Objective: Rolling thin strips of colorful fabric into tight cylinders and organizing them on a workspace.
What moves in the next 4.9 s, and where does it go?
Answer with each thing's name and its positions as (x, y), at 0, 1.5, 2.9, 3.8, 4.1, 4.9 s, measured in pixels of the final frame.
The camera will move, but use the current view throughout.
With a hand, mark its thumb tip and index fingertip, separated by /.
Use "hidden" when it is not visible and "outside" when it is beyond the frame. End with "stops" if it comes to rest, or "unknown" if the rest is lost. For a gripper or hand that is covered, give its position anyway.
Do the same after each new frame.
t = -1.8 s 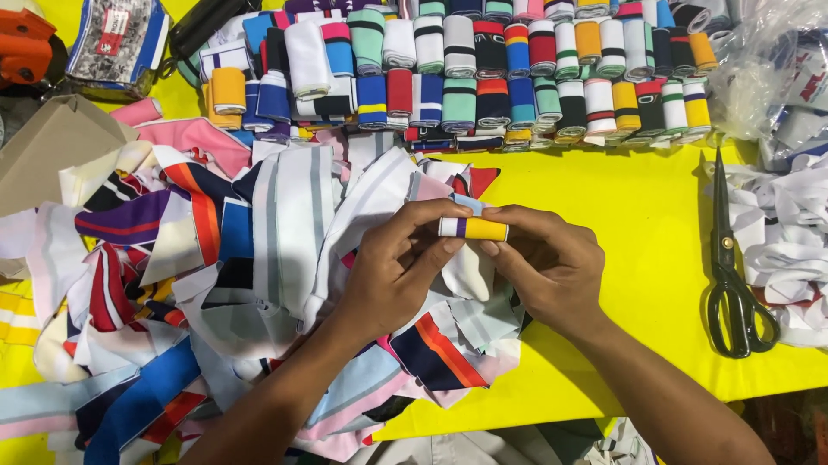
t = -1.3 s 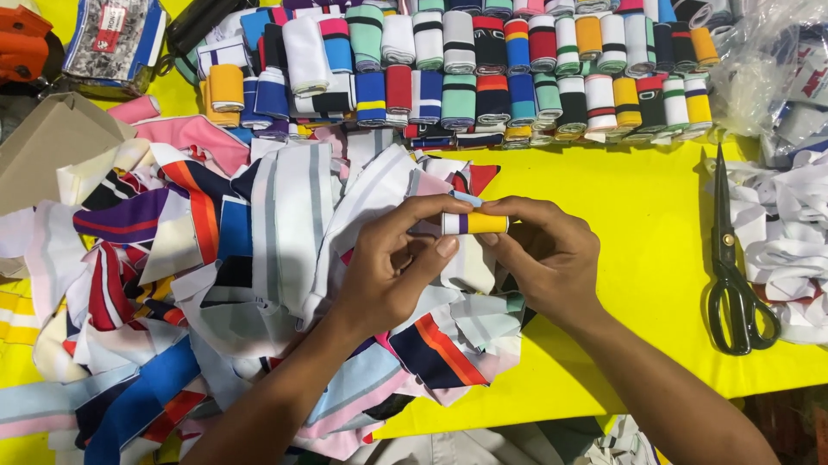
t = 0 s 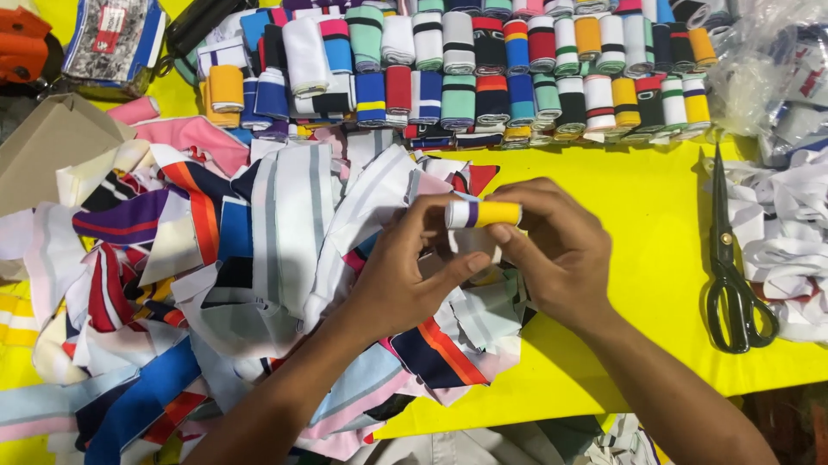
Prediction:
yellow, purple and white fabric roll: (483, 213) (467, 214) (471, 218) (466, 215) (470, 221) (462, 219)
left hand: (483, 253)/(472, 216) (450, 229)/(454, 201) (451, 230)/(455, 208) (446, 226)/(453, 202) (453, 244)/(458, 208) (456, 230)/(455, 208)
right hand: (498, 227)/(494, 195) (482, 235)/(472, 200) (478, 238)/(473, 204) (482, 237)/(476, 196) (482, 236)/(476, 202) (473, 241)/(469, 204)

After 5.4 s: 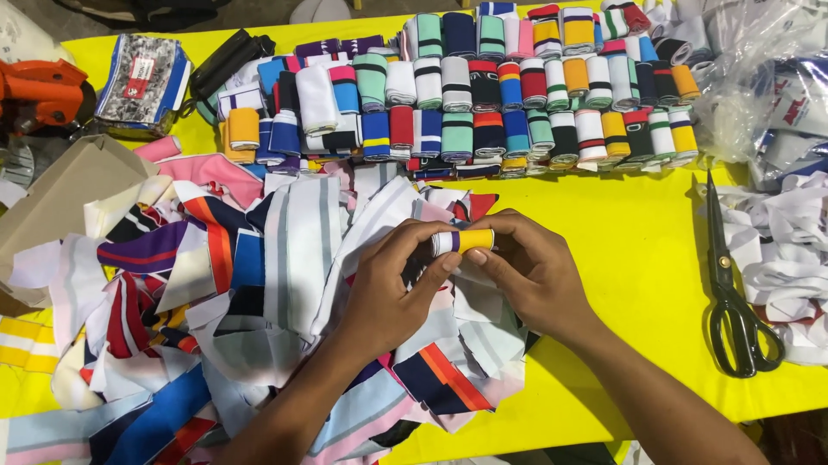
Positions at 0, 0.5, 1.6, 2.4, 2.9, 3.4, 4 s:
left hand: (450, 255)/(451, 231) (449, 249)/(452, 223) (455, 255)/(434, 192) (443, 251)/(450, 224) (470, 287)/(448, 195) (450, 251)/(448, 224) (451, 254)/(449, 230)
right hand: (478, 259)/(471, 229) (480, 252)/(471, 224) (471, 250)/(463, 219) (493, 248)/(485, 214) (476, 254)/(476, 209) (476, 255)/(473, 208) (480, 254)/(475, 215)

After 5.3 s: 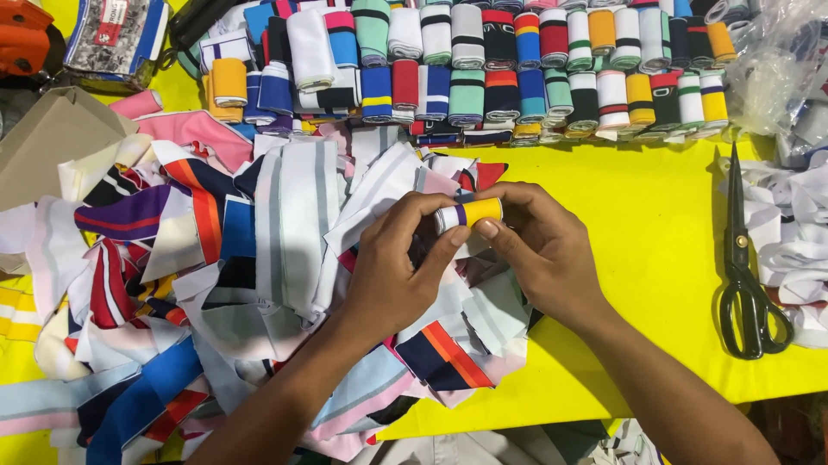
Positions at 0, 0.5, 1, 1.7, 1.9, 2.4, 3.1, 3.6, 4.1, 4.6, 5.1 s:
yellow, purple and white fabric roll: (470, 214) (473, 216) (473, 219) (476, 208) (473, 187) (374, 66) (333, 40) (336, 53) (332, 41) stops
left hand: (460, 231)/(454, 205) (457, 234)/(462, 204) (463, 235)/(459, 197) (464, 238)/(457, 208) (452, 235)/(436, 171) (356, 184)/(344, 131) (334, 102)/(304, 15) (341, 102)/(324, 31) (342, 109)/(327, 37) (404, 205)/(403, 154) (455, 251)/(463, 243)
right hand: (488, 228)/(481, 190) (486, 228)/(480, 193) (484, 231)/(483, 197) (493, 219)/(502, 172) (486, 204)/(489, 162) (382, 45)/(378, 29) (332, 6)/(330, 21) (337, 19)/(335, 29) (341, 32)/(332, 19) (417, 152)/(409, 146) (465, 264)/(455, 233)

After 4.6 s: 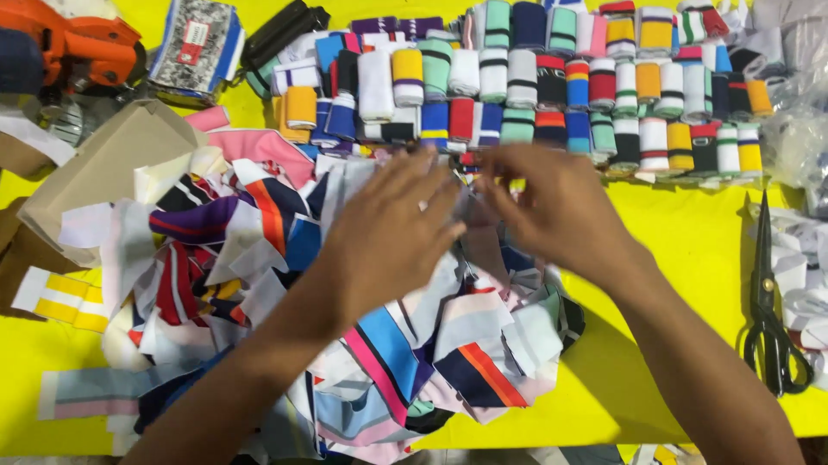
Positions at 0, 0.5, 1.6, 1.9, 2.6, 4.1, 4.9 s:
red and black fabric strip layered with pink-grey strip: hidden (524, 269) (614, 241) (581, 265) (514, 280) (557, 269) (524, 278)
left hand: (462, 228)/(462, 180) (504, 274)/(511, 267) (524, 293)/(524, 287) (524, 312)/(527, 289) (482, 293)/(496, 276) (537, 328)/(535, 310) (518, 287)/(525, 214)
right hand: (481, 181)/(473, 175) (511, 286)/(502, 256) (686, 212)/(677, 196) (679, 218)/(670, 197) (606, 247)/(589, 222) (580, 247)/(601, 240) (534, 271)/(500, 255)

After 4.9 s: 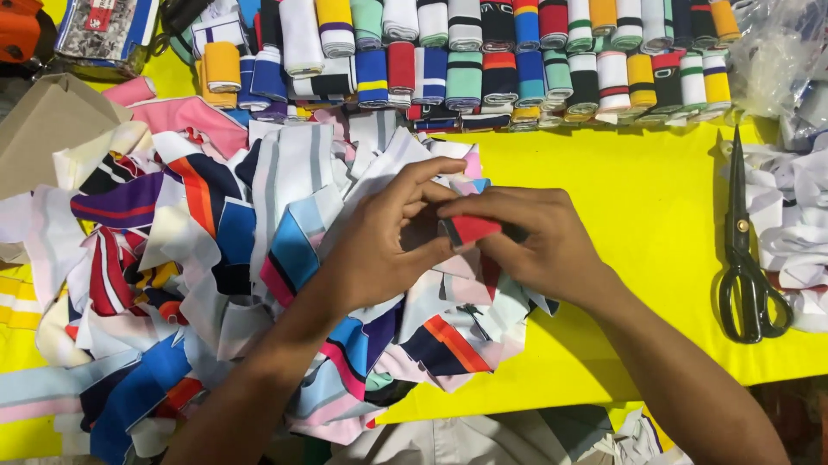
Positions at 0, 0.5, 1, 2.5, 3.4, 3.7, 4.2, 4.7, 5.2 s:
red and black fabric strip layered with pink-grey strip: (471, 235) (459, 223) (460, 222) (467, 228) (462, 223) (465, 219) (466, 212) (466, 212) (473, 221)
left hand: (464, 245)/(466, 165) (464, 234)/(464, 174) (444, 208)/(460, 197) (437, 208)/(458, 186) (445, 202)/(459, 203) (447, 205)/(457, 198) (447, 205)/(455, 194) (446, 211)/(455, 202) (439, 216)/(459, 214)
right hand: (483, 228)/(444, 213) (469, 214)/(462, 202) (479, 211)/(466, 200) (502, 202)/(488, 195) (476, 208)/(467, 196) (482, 208)/(471, 196) (478, 214)/(467, 193) (481, 215)/(465, 194) (489, 208)/(480, 192)

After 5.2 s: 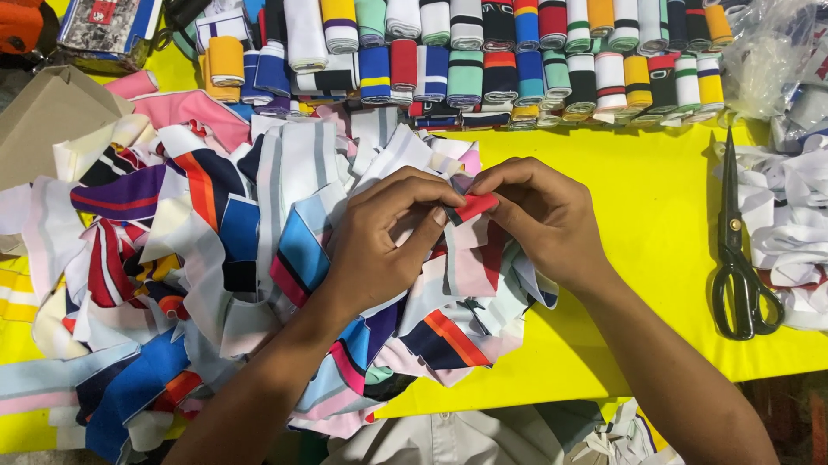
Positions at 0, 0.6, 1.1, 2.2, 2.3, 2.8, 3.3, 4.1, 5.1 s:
left hand: (440, 208)/(459, 206) (443, 207)/(462, 203) (452, 206)/(454, 200) (445, 202)/(451, 191) (445, 203)/(451, 194) (434, 202)/(453, 195) (448, 205)/(452, 182) (448, 207)/(455, 195) (436, 210)/(456, 195)
right hand: (487, 203)/(479, 187) (477, 214)/(475, 195) (480, 200)/(475, 168) (481, 209)/(471, 187) (484, 209)/(472, 185) (487, 214)/(475, 198) (479, 207)/(474, 168) (482, 206)/(470, 185) (500, 204)/(478, 193)

